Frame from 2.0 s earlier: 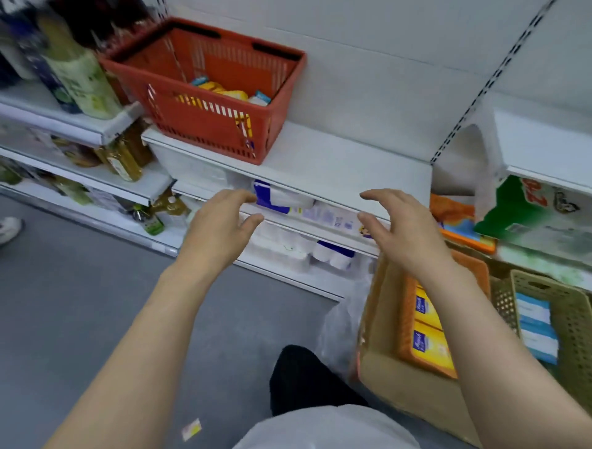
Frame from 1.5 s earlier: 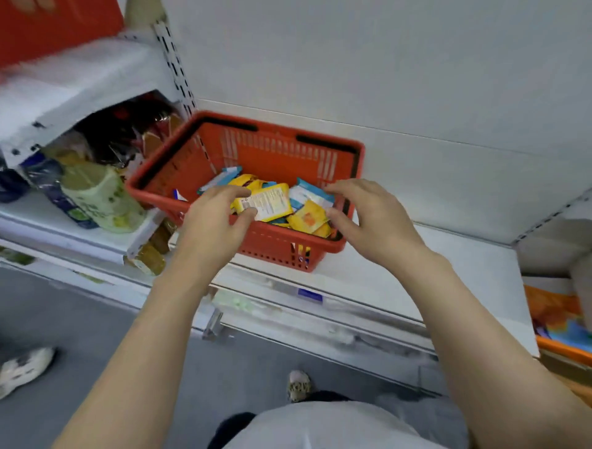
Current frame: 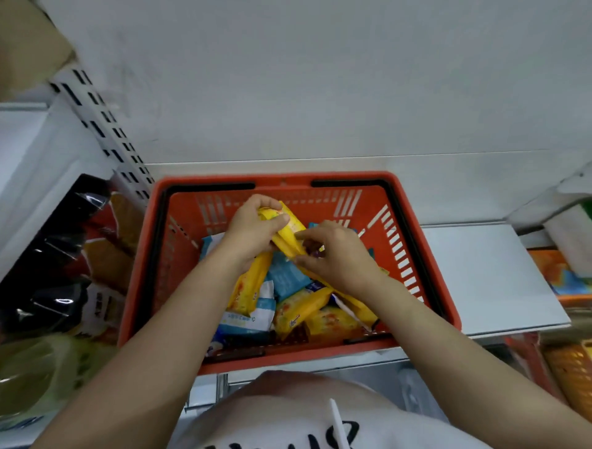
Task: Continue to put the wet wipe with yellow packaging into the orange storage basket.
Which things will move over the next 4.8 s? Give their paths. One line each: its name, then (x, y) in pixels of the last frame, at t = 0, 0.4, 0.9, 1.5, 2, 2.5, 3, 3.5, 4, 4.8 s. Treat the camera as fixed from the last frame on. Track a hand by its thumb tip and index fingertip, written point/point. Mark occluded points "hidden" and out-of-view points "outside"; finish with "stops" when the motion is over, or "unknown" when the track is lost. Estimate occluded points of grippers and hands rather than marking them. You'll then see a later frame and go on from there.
yellow wet wipe pack: (287, 231) (360, 224) (416, 239) (376, 234) (467, 304) outside outside outside outside outside
yellow wet wipe pack: (354, 280) (354, 280) (356, 286) (285, 236) (397, 294) outside outside outside outside outside
left hand: (290, 214)/(283, 207) (323, 204)/(317, 195) (360, 283)/(358, 257) (291, 200)/(292, 215) (387, 303)/(385, 266) outside outside outside outside outside
right hand: (294, 256)/(296, 240) (360, 213)/(374, 209) (419, 234)/(465, 188) (393, 222)/(425, 200) (470, 313)/(514, 310) outside outside outside outside outside

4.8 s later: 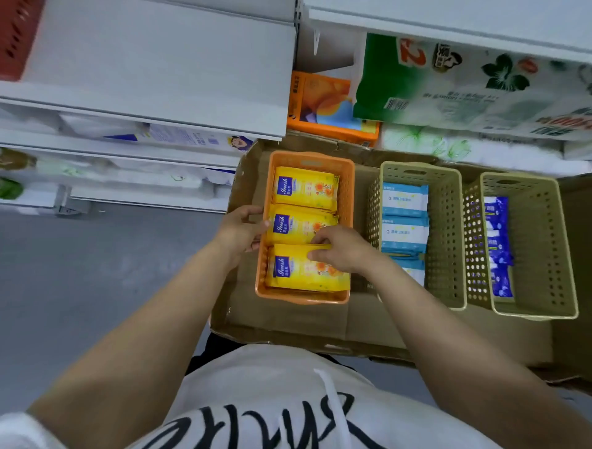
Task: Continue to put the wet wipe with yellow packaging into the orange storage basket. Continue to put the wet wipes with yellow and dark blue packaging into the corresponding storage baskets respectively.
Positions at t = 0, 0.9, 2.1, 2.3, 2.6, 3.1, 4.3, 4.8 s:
yellow wet wipe pack: (308, 268) (295, 270) hidden hidden hidden hidden hidden (303, 271)
left hand: (272, 219)/(265, 210) (270, 220)/(266, 211) outside outside outside outside outside outside
right hand: (307, 253)/(309, 242) (291, 265)/(303, 249) outside outside outside outside outside outside

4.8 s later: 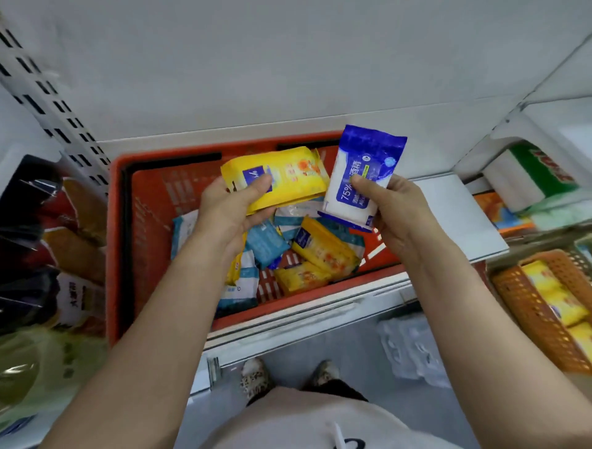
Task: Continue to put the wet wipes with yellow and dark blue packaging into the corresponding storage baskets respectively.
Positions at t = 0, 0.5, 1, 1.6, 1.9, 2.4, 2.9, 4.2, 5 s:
yellow wet wipe pack: (276, 179) (459, 231) outside outside outside outside outside (559, 338) (543, 342)
dark blue wet wipe pack: (363, 178) outside outside outside outside outside outside outside outside
left hand: (269, 180)/(260, 172) (490, 256)/(471, 235) outside outside outside outside outside (570, 325)/(555, 321) (562, 332)/(562, 328)
right hand: (351, 177)/(355, 177) (560, 310)/(565, 286) outside outside outside outside outside outside/(589, 322) (585, 333)/(563, 324)

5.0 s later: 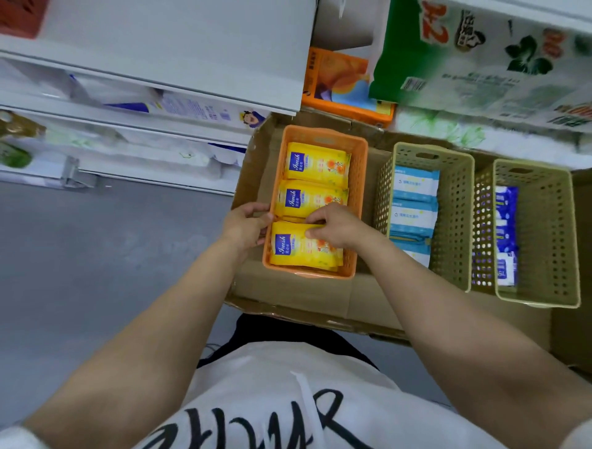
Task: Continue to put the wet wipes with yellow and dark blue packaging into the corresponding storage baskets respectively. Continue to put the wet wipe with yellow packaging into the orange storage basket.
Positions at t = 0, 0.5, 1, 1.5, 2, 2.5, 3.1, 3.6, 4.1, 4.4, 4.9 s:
left hand: (271, 212)/(271, 207) (272, 213)/(272, 208) (271, 211)/(271, 210) (206, 197)/(211, 198) outside outside outside outside outside outside outside
right hand: (305, 230)/(301, 219) (303, 238)/(305, 222) (302, 237)/(307, 220) (301, 216)/(310, 204) (28, 88)/(46, 61) outside outside outside outside outside outside

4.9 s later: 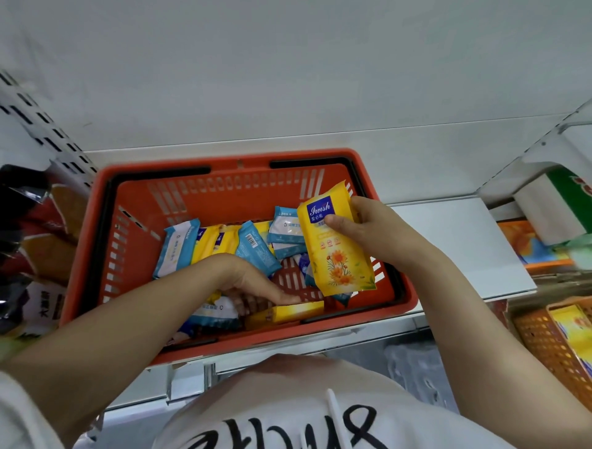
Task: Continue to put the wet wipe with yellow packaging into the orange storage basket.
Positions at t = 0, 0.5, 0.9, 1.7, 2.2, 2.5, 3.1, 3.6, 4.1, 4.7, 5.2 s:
yellow wet wipe pack: (337, 240) (331, 237) (321, 221) outside outside outside (577, 325) (574, 324) stops
yellow wet wipe pack: (285, 313) (249, 303) (238, 233) (589, 362) outside outside outside outside outside outside outside
left hand: (301, 299)/(281, 299) (273, 289)/(249, 287) (251, 218)/(251, 222) (583, 364)/(538, 336) outside outside outside/(572, 347) outside/(575, 351) (585, 335)/(557, 327) (586, 364)/(564, 353) (583, 364)/(559, 352)
right hand: (324, 214)/(330, 211) (316, 221)/(325, 207) (313, 213)/(320, 204) outside outside outside outside/(571, 308) (584, 314)/(582, 302) outside outside/(584, 348) outside/(580, 342)

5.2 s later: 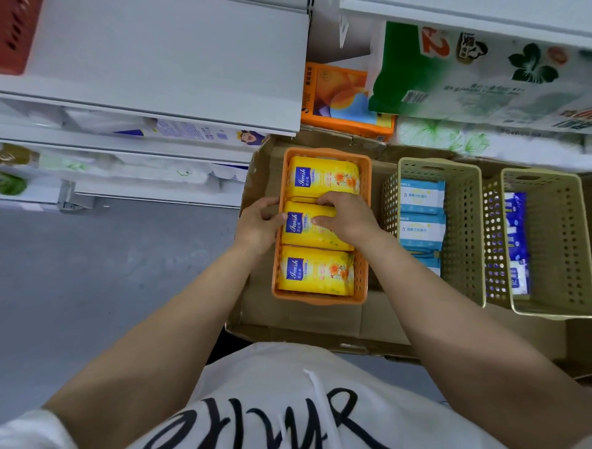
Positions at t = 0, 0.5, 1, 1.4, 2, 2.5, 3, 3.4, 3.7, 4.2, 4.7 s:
left hand: (287, 210)/(280, 199) (288, 207)/(277, 193) outside outside outside outside outside outside outside outside outside
right hand: (313, 216)/(316, 199) (319, 203)/(320, 189) (64, 153)/(78, 95) outside outside outside outside outside outside outside outside

